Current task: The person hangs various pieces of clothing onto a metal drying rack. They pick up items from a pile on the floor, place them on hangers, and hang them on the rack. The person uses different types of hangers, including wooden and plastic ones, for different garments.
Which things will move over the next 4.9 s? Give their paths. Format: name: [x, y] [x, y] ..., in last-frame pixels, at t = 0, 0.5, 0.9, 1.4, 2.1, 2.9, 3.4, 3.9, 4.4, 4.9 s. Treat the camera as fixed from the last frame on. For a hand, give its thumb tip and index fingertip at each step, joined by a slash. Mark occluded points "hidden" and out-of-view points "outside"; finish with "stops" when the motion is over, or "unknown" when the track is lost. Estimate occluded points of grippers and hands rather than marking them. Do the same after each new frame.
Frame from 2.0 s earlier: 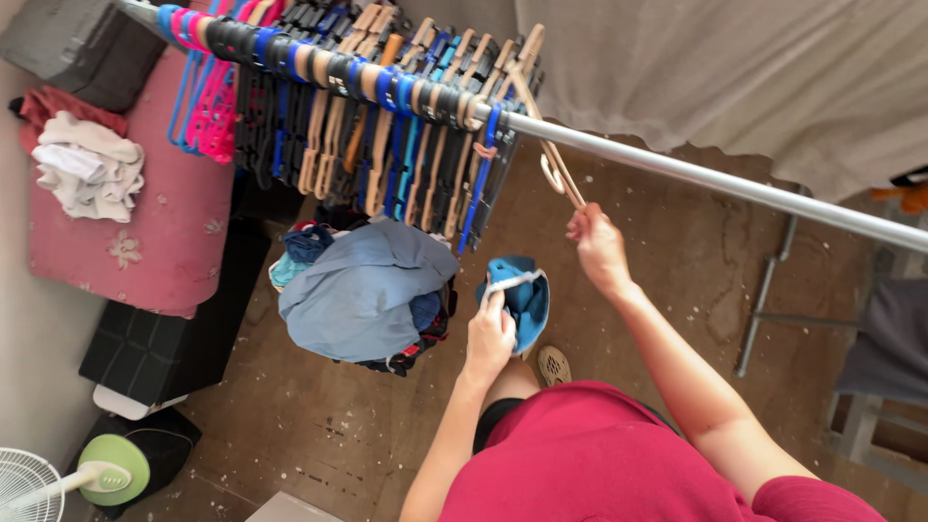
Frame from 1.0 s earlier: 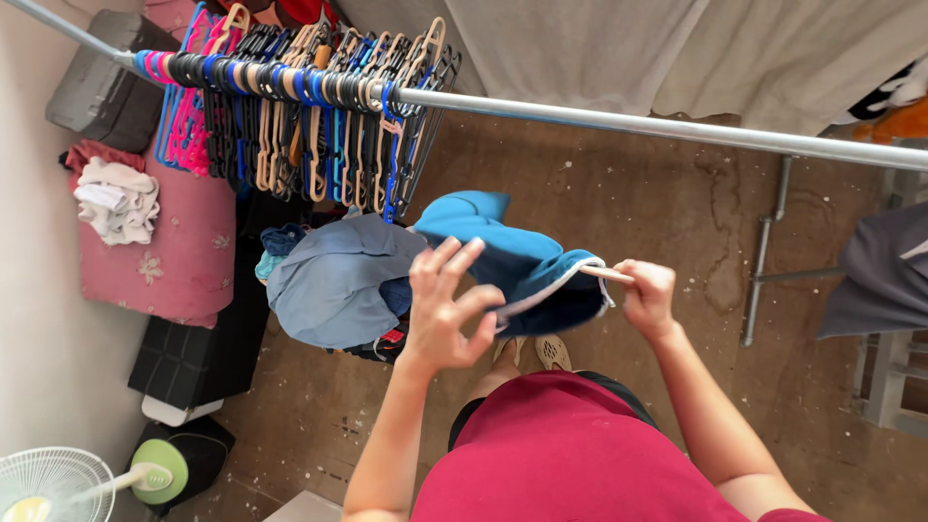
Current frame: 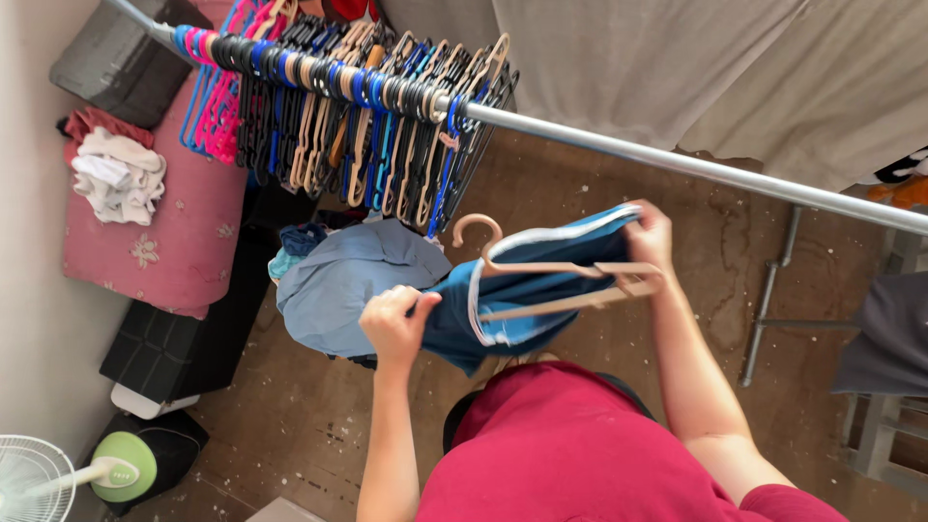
teal garment with white trim: [508, 297] [550, 272] [534, 285] [552, 286] [627, 349] [710, 303] [699, 316] [719, 297] [844, 293] [844, 293]
beige hanger: [529, 276] [440, 233] [457, 211] [532, 212] [905, 299] outside outside outside outside hidden
left hand: [441, 293]/[420, 306] [423, 254]/[396, 264] [449, 244]/[421, 248] [491, 236]/[481, 220] [596, 310]/[614, 299] [745, 312]/[768, 313] [738, 316]/[758, 317] [765, 318]/[789, 314] [702, 314]/[689, 246] [470, 359]/[425, 336]
right hand: [622, 218]/[617, 214] [682, 256]/[681, 250] [622, 333]/[629, 292] [623, 310]/[629, 300] [713, 402]/[727, 405] [786, 353]/[788, 360] [776, 348]/[781, 354] [780, 350]/[799, 348] [813, 287]/[853, 253] [533, 302]/[523, 269]

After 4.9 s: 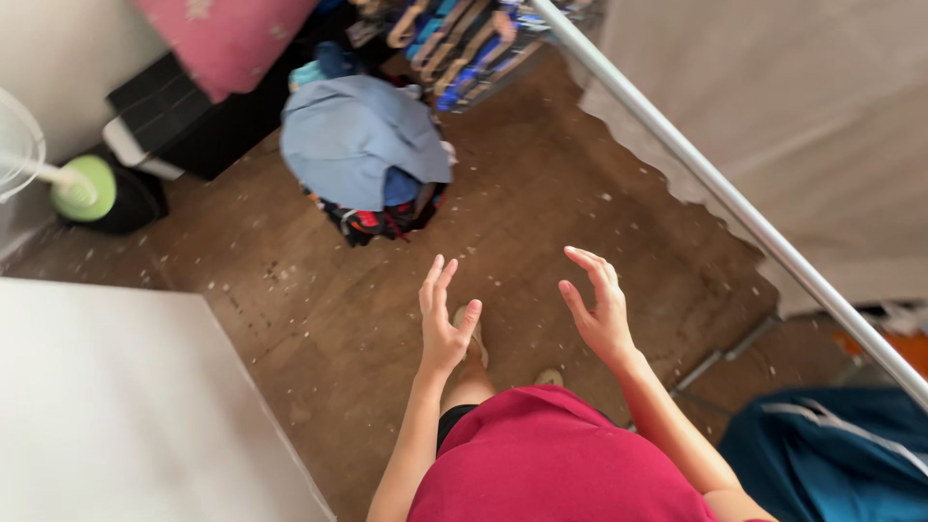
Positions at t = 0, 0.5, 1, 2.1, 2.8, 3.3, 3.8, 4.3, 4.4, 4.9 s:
light blue garment: [360, 138] [360, 138] [360, 138] [315, 113] [337, 154] [455, 188] [540, 245] [546, 247] [544, 251] [508, 268]
left hand: [480, 302]/[453, 262] [321, 275]/[294, 252] [295, 188]/[271, 172] [256, 92]/[229, 61] [225, 97]/[246, 91] [334, 140]/[362, 104] [495, 215]/[520, 147] [531, 202]/[537, 202] [528, 202]/[532, 202] [480, 272]/[483, 267]
right hand: [562, 284]/[569, 252] [379, 210]/[372, 183] [375, 138]/[376, 121] [249, 75]/[237, 69] [323, 104]/[321, 108] [515, 166]/[502, 182] [551, 227]/[553, 225] [538, 252]/[556, 244] [560, 250]/[572, 244] [502, 243]/[505, 234]

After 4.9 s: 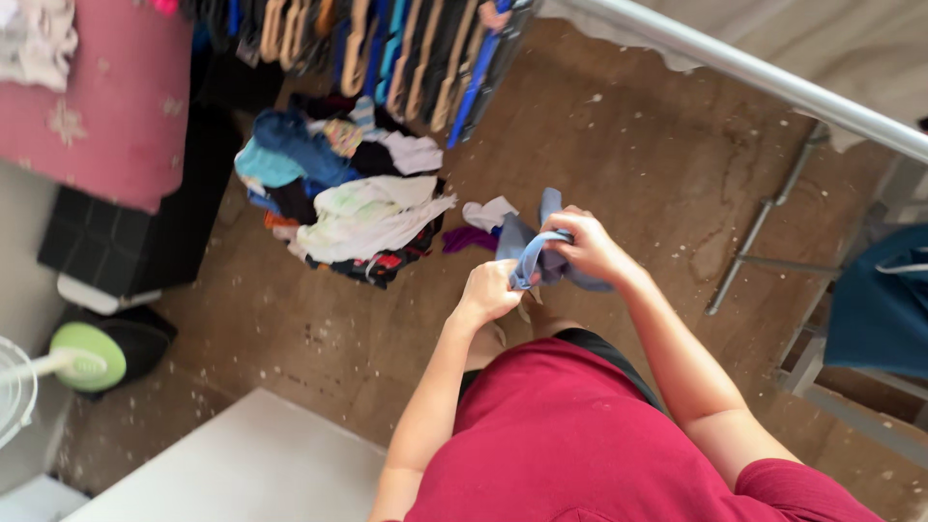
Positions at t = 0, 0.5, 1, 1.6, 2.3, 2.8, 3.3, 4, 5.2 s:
light blue garment: [544, 249] [467, 343] [442, 328] [429, 340] [361, 339] [440, 236] [564, 211] [537, 204] [467, 209]
purple cloth: [467, 238] [467, 238] [450, 249] [429, 264] [300, 212] stops
royal blue cloth: [496, 232] [496, 232] [477, 231] [452, 229] [326, 155] stops
small white cloth: [489, 213] [489, 213] [458, 219] [417, 227] [263, 154] stops
left hand: [534, 283]/[531, 274] [418, 374]/[428, 359] [409, 362]/[424, 347] [391, 372]/[412, 353] [331, 374]/[331, 343] [401, 256]/[392, 246] [491, 206]/[487, 193] [480, 219]/[482, 198] [473, 199]/[481, 197]
right hand: [544, 243]/[542, 230] [505, 248]/[518, 225] [477, 221]/[488, 207] [448, 257]/[442, 245] [279, 243]/[269, 210] [486, 209]/[485, 206] [608, 168]/[598, 174] [610, 155]/[607, 150] [534, 39]/[538, 44]

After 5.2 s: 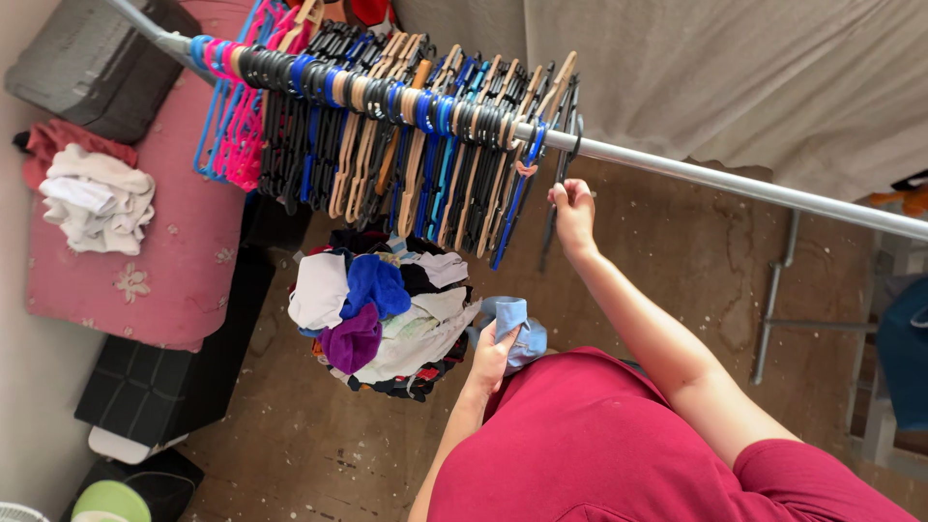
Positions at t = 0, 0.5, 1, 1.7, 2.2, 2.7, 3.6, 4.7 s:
light blue garment: [510, 331] [559, 311] [607, 317] [502, 359] [468, 329] [516, 351] [655, 319] [657, 278]
black plastic hanger: [563, 167] [661, 269] [630, 268] [490, 368] [468, 337] [489, 357] [635, 317] [682, 245]
left hand: [518, 325]/[524, 321] [555, 290]/[564, 299] [599, 283]/[588, 314] [513, 386]/[458, 375] [461, 341]/[441, 316] [484, 330]/[471, 305] [661, 304]/[641, 294] [640, 251]/[636, 230]
right hand: [555, 184]/[558, 188] [673, 297]/[664, 311] [625, 327]/[604, 298] [504, 393]/[494, 392] [481, 366]/[472, 357] [551, 319]/[536, 304] [727, 368]/[714, 338] [720, 312]/[721, 308]

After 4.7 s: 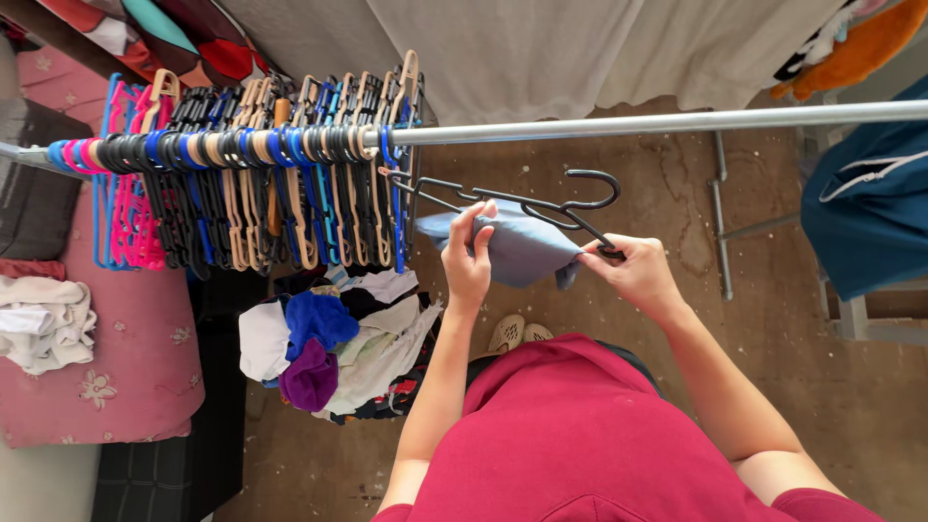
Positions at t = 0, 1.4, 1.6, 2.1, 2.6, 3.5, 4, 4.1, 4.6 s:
light blue garment: [515, 244] [537, 250] [541, 262] [553, 267] [527, 262] [558, 233] [568, 262] [577, 266] [584, 302]
black plastic hanger: [525, 206] [565, 193] [555, 172] [549, 214] [541, 203] [575, 168] [606, 181] [623, 192] [645, 238]
left hand: [489, 224]/[476, 207] [439, 233]/[450, 228] [459, 261]/[468, 259] [441, 282]/[440, 277] [425, 258]/[430, 254] [480, 211]/[416, 159] [485, 231]/[463, 210] [488, 236]/[474, 221] [513, 250]/[503, 215]
right hand: [581, 256]/[584, 251] [660, 210]/[670, 209] [665, 229]/[692, 232] [650, 239]/[642, 255] [636, 216]/[658, 194] [674, 205]/[678, 209] [703, 223]/[707, 229] [719, 243]/[721, 250] [714, 333]/[715, 337]

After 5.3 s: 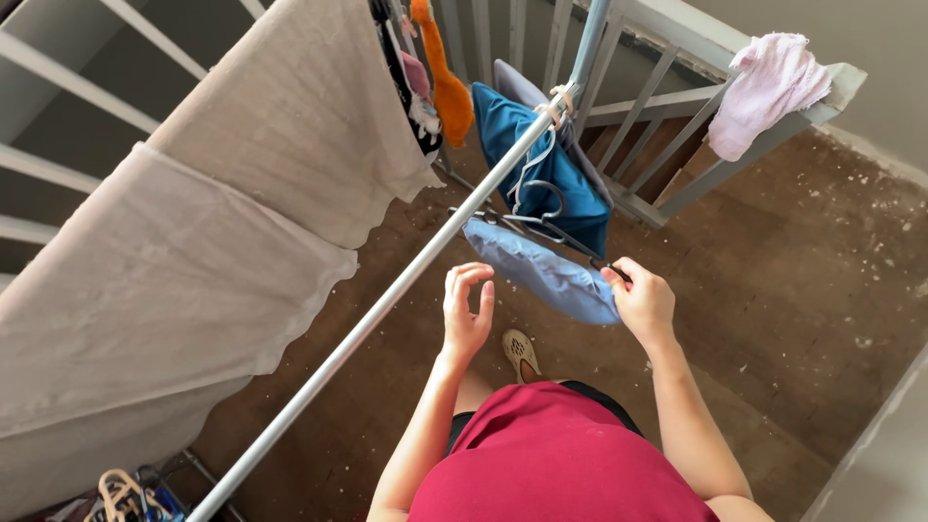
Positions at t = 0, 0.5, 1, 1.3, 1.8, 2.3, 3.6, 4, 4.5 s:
light blue garment: [544, 273] [536, 244] [525, 224] [525, 224] [525, 224] [525, 224] hidden hidden hidden
black plastic hanger: [534, 228] [544, 198] [536, 184] [536, 184] hidden hidden hidden hidden hidden
left hand: [489, 284]/[487, 274] [501, 257]/[502, 241] [489, 251]/[493, 238] [436, 282]/[433, 264] [342, 502]/[328, 494] outside outside outside outside
right hand: [602, 269]/[612, 275] [589, 252]/[597, 256] [592, 239]/[589, 233] [548, 221]/[538, 202] [370, 374]/[352, 368] outside outside outside outside

